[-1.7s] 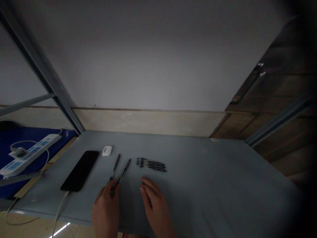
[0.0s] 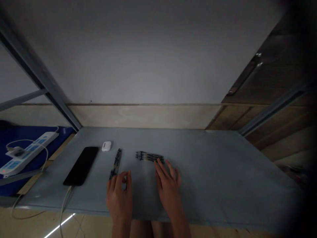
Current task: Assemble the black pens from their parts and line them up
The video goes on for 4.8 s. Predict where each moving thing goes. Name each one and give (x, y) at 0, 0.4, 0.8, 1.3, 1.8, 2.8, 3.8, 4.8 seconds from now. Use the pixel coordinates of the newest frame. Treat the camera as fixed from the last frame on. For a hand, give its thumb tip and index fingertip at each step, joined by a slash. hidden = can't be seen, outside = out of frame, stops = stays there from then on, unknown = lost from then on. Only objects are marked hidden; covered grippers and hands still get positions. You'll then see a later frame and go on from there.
black retractable pen (main barrel): (149, 159) (147, 170) (149, 177) (164, 182) (181, 200) (180, 203) (157, 190) (154, 186)
left hand: (128, 174)/(128, 175) (137, 176)/(135, 174) (144, 178)/(146, 171) (160, 183)/(162, 184) (181, 198)/(179, 201) (184, 203)/(183, 216) unknown
right hand: (159, 174)/(154, 163) (160, 173)/(157, 166) (159, 178)/(155, 175) (174, 173)/(167, 175) (195, 179)/(200, 198) (197, 180)/(204, 203) (165, 181)/(168, 191) (162, 188)/(161, 183)

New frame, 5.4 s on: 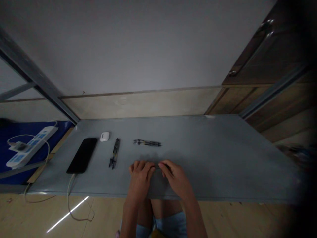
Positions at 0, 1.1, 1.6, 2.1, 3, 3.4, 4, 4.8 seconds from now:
black retractable pen (main barrel): (155, 167) (152, 165) (139, 166) (137, 165) (142, 164) (141, 168) (136, 168) (134, 170)
black pen grip and tip section: hidden (162, 164) (164, 162) (174, 154) (167, 149) stops
thin black ink refill: hidden hidden (149, 163) (147, 161) (153, 161) (156, 166) (155, 167) (153, 168)
left hand: (152, 167)/(155, 166) (149, 166)/(153, 165) (143, 164)/(145, 167) (140, 162)/(142, 166) (146, 163)/(147, 166) (147, 164)/(146, 171) (141, 163)/(141, 171) (140, 164)/(139, 173)
right hand: (160, 165)/(157, 166) (160, 165)/(157, 160) (169, 162)/(166, 161) (176, 156)/(176, 154) unknown

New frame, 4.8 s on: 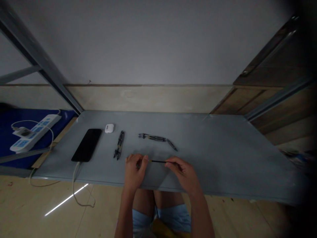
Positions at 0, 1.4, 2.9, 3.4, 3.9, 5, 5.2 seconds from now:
black retractable pen (main barrel): (140, 162) (141, 162) (141, 162) (141, 162) (153, 163) (151, 159) (153, 160)
black pen grip and tip section: (172, 145) (172, 145) (172, 145) (172, 145) (172, 145) (179, 156) (179, 157)
left hand: (146, 157)/(144, 165) (148, 156)/(146, 165) (147, 157)/(145, 165) (148, 157)/(146, 165) (157, 163)/(157, 164) (153, 160)/(154, 159) (155, 160)/(157, 160)
right hand: (167, 162)/(166, 164) (170, 162)/(168, 164) (168, 163)/(167, 164) (169, 163)/(168, 162) (166, 161)/(168, 169) (181, 155)/(180, 152) (186, 155)/(180, 153)

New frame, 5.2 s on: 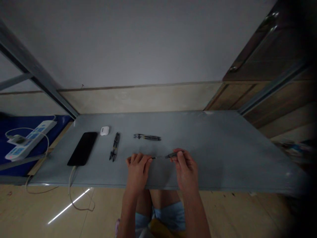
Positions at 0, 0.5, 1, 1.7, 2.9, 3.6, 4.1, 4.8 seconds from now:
black retractable pen (main barrel): (148, 159) (146, 159) (148, 159) (151, 163) (156, 164) (155, 160) (155, 161) (143, 156)
black pen grip and tip section: (173, 155) (166, 154) (155, 158) hidden hidden hidden hidden hidden
left hand: (150, 159)/(152, 159) (147, 159)/(150, 159) (152, 162)/(152, 157) (155, 164)/(155, 161) (161, 166)/(161, 160) (155, 163)/(157, 157) (154, 162)/(156, 162) (139, 156)/(143, 153)
right hand: (179, 152)/(174, 151) (173, 152)/(168, 151) (157, 157)/(154, 156) (158, 158)/(164, 170) (161, 156)/(164, 169) (159, 155)/(163, 166) (156, 160)/(160, 168) (149, 160)/(149, 158)

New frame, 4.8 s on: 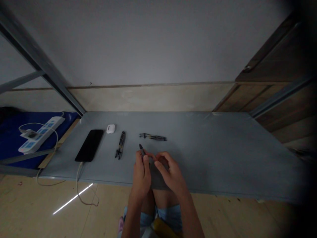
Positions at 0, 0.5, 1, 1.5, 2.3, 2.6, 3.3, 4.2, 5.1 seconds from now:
black retractable pen (main barrel): (150, 157) (158, 158) (179, 165) (185, 169) (193, 167) (200, 168) (191, 166) (185, 164) (185, 165)
left hand: (146, 156)/(149, 153) (141, 152)/(148, 153) (165, 170)/(170, 179) (175, 178)/(172, 189) (176, 170)/(175, 171) (134, 152)/(141, 158) (129, 155)/(135, 158) (138, 156)/(142, 159) (146, 163)/(142, 160)
right hand: (156, 161)/(156, 158) (165, 160)/(164, 158) (190, 158)/(186, 162) (197, 161)/(191, 163) (221, 164)/(210, 173) (230, 168)/(220, 176) (214, 165)/(208, 172) (204, 163)/(202, 170) (206, 162)/(201, 170)

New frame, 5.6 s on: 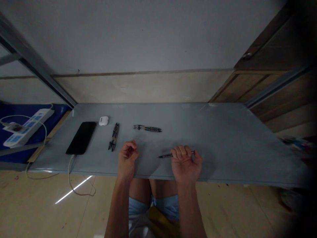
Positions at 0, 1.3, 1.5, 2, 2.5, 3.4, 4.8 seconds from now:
black retractable pen (main barrel): (176, 154) (176, 155) (176, 157) (168, 154) (143, 149) (118, 135) (123, 135)
left hand: (139, 152)/(135, 149) (139, 149)/(135, 149) (139, 148)/(135, 149) (155, 155)/(155, 148) (133, 146)/(134, 146) (102, 148)/(106, 146) (146, 149)/(149, 148)
right hand: (197, 150)/(191, 157) (196, 149)/(191, 157) (194, 149)/(190, 160) (182, 144)/(180, 147) (157, 149)/(153, 154) (116, 142)/(120, 151) unknown

